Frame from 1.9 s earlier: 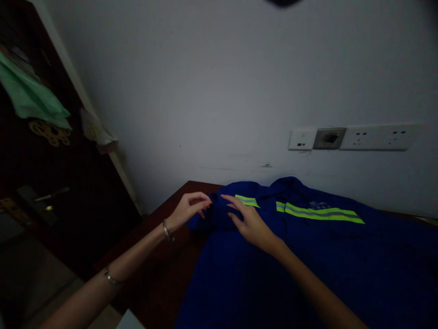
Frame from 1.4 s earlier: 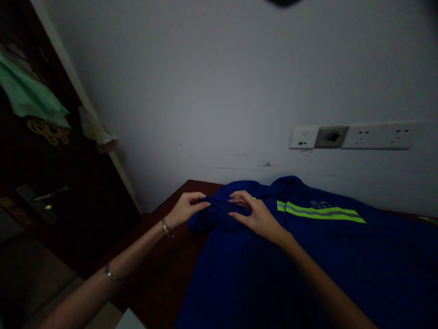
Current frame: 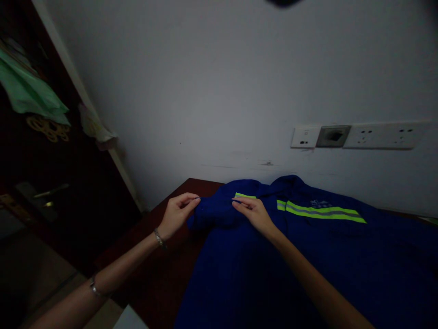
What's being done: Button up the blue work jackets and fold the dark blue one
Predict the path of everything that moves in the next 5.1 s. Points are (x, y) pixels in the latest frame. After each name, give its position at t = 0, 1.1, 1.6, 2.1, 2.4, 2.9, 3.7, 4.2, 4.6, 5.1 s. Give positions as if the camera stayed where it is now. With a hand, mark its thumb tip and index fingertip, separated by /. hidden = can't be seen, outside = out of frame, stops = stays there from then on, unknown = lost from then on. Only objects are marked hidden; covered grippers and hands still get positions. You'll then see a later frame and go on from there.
blue work jacket with reflective stripes: (291, 271) (289, 271) (290, 268) (290, 265) (290, 265) (290, 265) (303, 261) (309, 272) stops
right hand: (232, 204)/(228, 203) (232, 206)/(227, 203) (249, 196)/(242, 195) (254, 201)/(247, 200) (354, 222)/(343, 218) unknown

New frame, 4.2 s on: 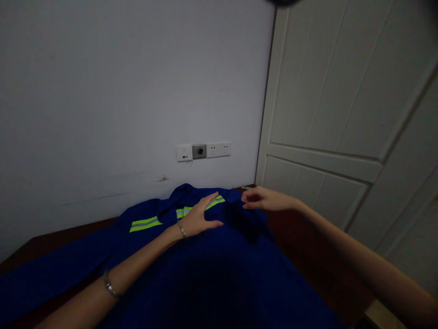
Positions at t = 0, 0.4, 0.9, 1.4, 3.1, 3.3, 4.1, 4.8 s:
blue work jacket with reflective stripes: (195, 265) (194, 265) (194, 265) (194, 267) hidden hidden (188, 260) (186, 256)
left hand: (220, 223)/(220, 196) (230, 202)/(229, 207) (219, 201)/(219, 204) (218, 200)/(218, 201) unknown
right hand: (245, 206)/(248, 208) (244, 220)/(239, 205) (247, 211)/(244, 206) (235, 212)/(231, 207) unknown

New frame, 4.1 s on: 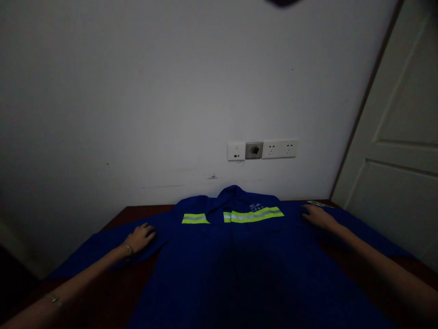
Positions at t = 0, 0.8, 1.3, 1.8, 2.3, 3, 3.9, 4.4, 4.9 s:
blue work jacket with reflective stripes: (234, 271) (231, 264) (230, 258) (228, 258) (227, 259) (228, 258) (229, 260) (230, 264) (230, 267)
left hand: (156, 233)/(155, 229) (212, 211)/(211, 211) (205, 189)/(205, 191) (208, 180)/(207, 180) (208, 182)/(209, 181) (211, 182)/(210, 181) (209, 183)/(210, 182) (212, 199)/(209, 197) unknown

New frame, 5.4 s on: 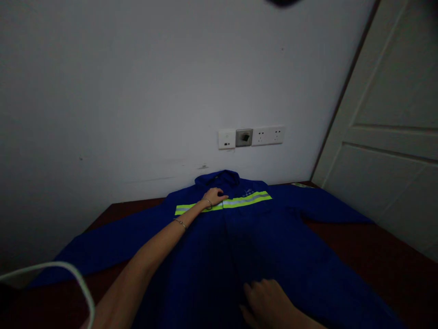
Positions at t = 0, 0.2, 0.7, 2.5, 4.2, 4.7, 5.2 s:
blue work jacket with reflective stripes: (229, 252) (229, 255) (229, 257) (230, 273) (228, 282) (226, 272) (225, 260)
left hand: (226, 197)/(224, 195) (224, 199)/(223, 197) (219, 194)/(221, 195) (162, 249)/(152, 259) (222, 221)/(220, 227) (221, 222)/(219, 231) (213, 214)/(208, 218)
right hand: (245, 306)/(248, 299) (254, 323)/(257, 324) (249, 325)/outside unknown

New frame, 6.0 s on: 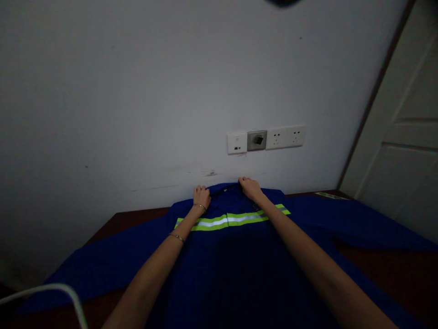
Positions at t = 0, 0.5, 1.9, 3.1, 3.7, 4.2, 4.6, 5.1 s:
left hand: (209, 196)/(209, 194) (206, 190)/(206, 190) (207, 189)/(209, 189) (206, 188)/(206, 184) (232, 198)/(231, 199) (235, 208)/(237, 206) (203, 189)/(203, 190) (208, 188)/(207, 187)
right hand: (244, 185)/(240, 182) (249, 182)/(248, 182) (211, 205)/(214, 205) (212, 202)/(213, 202) (246, 186)/(249, 184) (249, 182)/(250, 184) (244, 186)/(244, 181) (242, 181)/(241, 181)

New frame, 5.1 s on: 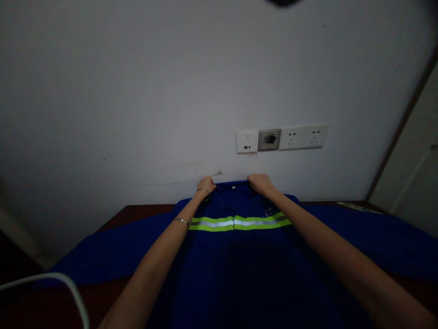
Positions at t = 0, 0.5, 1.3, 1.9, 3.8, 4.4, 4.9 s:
blue work jacket with reflective stripes: (236, 272) (236, 272) (235, 274) (236, 277) (235, 282) stops
left hand: (215, 187)/(214, 187) (217, 188)/(215, 189) (215, 188)/(211, 186) (227, 214)/(232, 214) (174, 239)/(179, 235) (96, 260)/(103, 251) (18, 290)/(12, 298)
right hand: (251, 182)/(250, 183) (253, 180)/(253, 180) (252, 184)/(256, 177) (244, 211)/(238, 212) (224, 226)/(224, 225) (180, 260)/(177, 254) (177, 268)/(172, 263)

